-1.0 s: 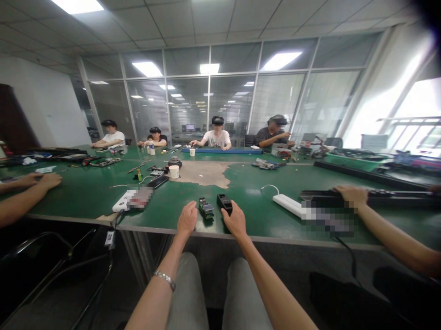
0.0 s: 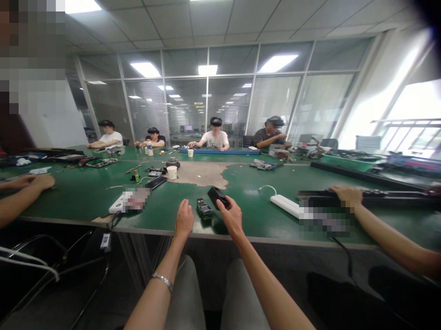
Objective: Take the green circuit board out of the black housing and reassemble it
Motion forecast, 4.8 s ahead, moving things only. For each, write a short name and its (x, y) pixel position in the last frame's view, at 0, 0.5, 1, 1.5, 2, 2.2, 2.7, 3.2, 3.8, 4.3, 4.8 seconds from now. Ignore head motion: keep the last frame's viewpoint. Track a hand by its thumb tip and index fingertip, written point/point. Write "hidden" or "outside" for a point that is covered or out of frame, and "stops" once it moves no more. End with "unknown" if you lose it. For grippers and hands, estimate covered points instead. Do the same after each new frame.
black housing: (218, 198) (204, 201) (202, 207) (209, 195) (221, 205) (221, 205) (221, 206) (210, 199) (203, 205) (203, 209) (219, 200)
right hand: (219, 201)/(224, 197) (204, 205)/(209, 196) (202, 213)/(206, 207) (209, 199)/(215, 191) (222, 209)/(228, 200) (221, 211)/(228, 201) (222, 211)/(228, 201) (211, 203)/(216, 195) (205, 211)/(206, 208) (203, 215)/(206, 207) (219, 203)/(224, 195)

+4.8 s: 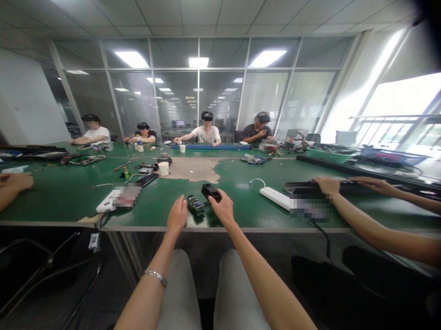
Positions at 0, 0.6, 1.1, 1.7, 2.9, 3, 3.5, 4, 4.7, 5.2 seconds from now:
black housing: (211, 193) (211, 202) (199, 195) (195, 203) (208, 200) (208, 200) (198, 195) (194, 204) (205, 190) (209, 201)
right hand: (211, 196)/(216, 189) (211, 205)/(217, 195) (200, 197)/(204, 190) (196, 207)/(198, 205) (207, 205)/(212, 195) (208, 204)/(212, 195) (200, 198)/(202, 190) (195, 208)/(196, 204) (205, 194)/(210, 186) (209, 205)/(213, 196)

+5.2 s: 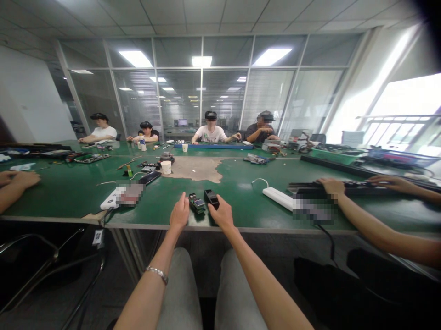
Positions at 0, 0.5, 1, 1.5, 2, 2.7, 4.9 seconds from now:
black housing: (211, 200) (203, 193) (198, 194) (197, 197) (199, 197) (218, 194) (201, 176)
green circuit board: (197, 204) (197, 204) (197, 204) (197, 204) (197, 204) (197, 204) (197, 191)
left hand: (188, 199)/(185, 193) (188, 199)/(184, 192) (188, 199)/(183, 192) (186, 198)/(182, 190) (188, 197)/(184, 190) (188, 194)/(190, 185) (203, 191)/(192, 168)
right hand: (211, 204)/(215, 196) (203, 194)/(207, 190) (198, 196)/(202, 196) (198, 201)/(201, 200) (199, 203)/(203, 191) (218, 197)/(224, 190) (202, 180)/(204, 173)

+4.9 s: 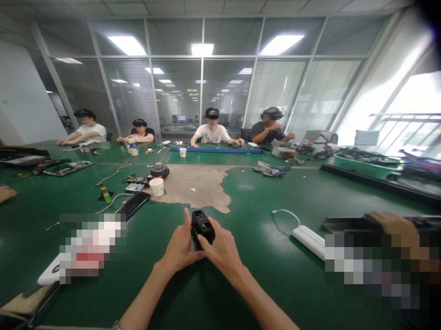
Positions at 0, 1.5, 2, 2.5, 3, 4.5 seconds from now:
black housing: (202, 226) (222, 223) (220, 218) (201, 223) (199, 228) (223, 219)
green circuit board: (196, 241) (200, 233) (200, 230) (195, 234) hidden (201, 227)
left hand: (205, 253)/(187, 212) (207, 252)/(190, 212) (205, 247)/(190, 209) (202, 244)/(186, 209) (196, 242)/(188, 211) (206, 243)/(194, 207)
right hand: (204, 236)/(207, 218) (223, 230)/(228, 219) (221, 225)/(226, 210) (202, 228)/(208, 213) (198, 235)/(205, 217) (224, 224)/(229, 210)

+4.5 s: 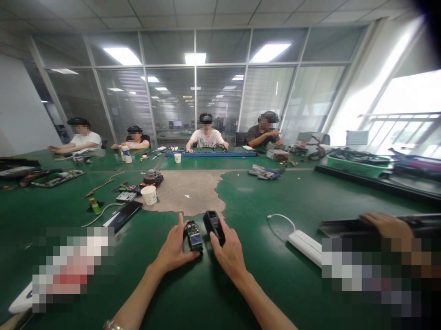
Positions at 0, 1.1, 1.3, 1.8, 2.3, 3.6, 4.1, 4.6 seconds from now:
black housing: (214, 227) (193, 228) (210, 220) (214, 226) (197, 225) (211, 219) (211, 225) (190, 225)
green circuit board: (194, 237) (187, 239) (193, 234) (195, 232) hidden (195, 230) (191, 231) (184, 237)
left hand: (196, 254)/(183, 216) (198, 253)/(176, 215) (199, 255)/(179, 215) (199, 247)/(185, 210) (197, 249)/(180, 211) (200, 246)/(184, 208) (196, 244)/(183, 209) (185, 251)/(178, 211)
right hand: (214, 233)/(219, 217) (196, 233)/(201, 216) (211, 225)/(216, 212) (216, 235)/(221, 218) (199, 230)/(202, 215) (213, 226)/(219, 211) (213, 230)/(219, 220) (191, 230)/(195, 217)

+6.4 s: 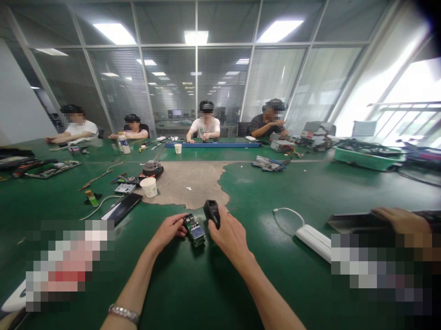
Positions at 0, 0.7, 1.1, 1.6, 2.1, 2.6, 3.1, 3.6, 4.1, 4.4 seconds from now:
black housing: (212, 214) (191, 223) (190, 229) (210, 210) (211, 220) (191, 220) (191, 228) (200, 213) (214, 219) (215, 219)
left hand: (187, 219)/(189, 215) (182, 221)/(187, 211) (182, 215)/(182, 211) (185, 214)/(188, 214) (185, 215)/(188, 215) (181, 212)/(184, 218) (183, 214)/(184, 216) (179, 210)/(183, 216) (185, 216)/(186, 219) (185, 216)/(186, 218)
right hand: (214, 221)/(218, 210) (193, 231)/(196, 214) (188, 236)/(194, 219) (211, 219)/(212, 211) (215, 232)/(220, 221) (195, 225)/(197, 212) (192, 236)/(197, 224) (203, 218)/(206, 207) (219, 227)/(224, 221) (221, 227)/(224, 222)

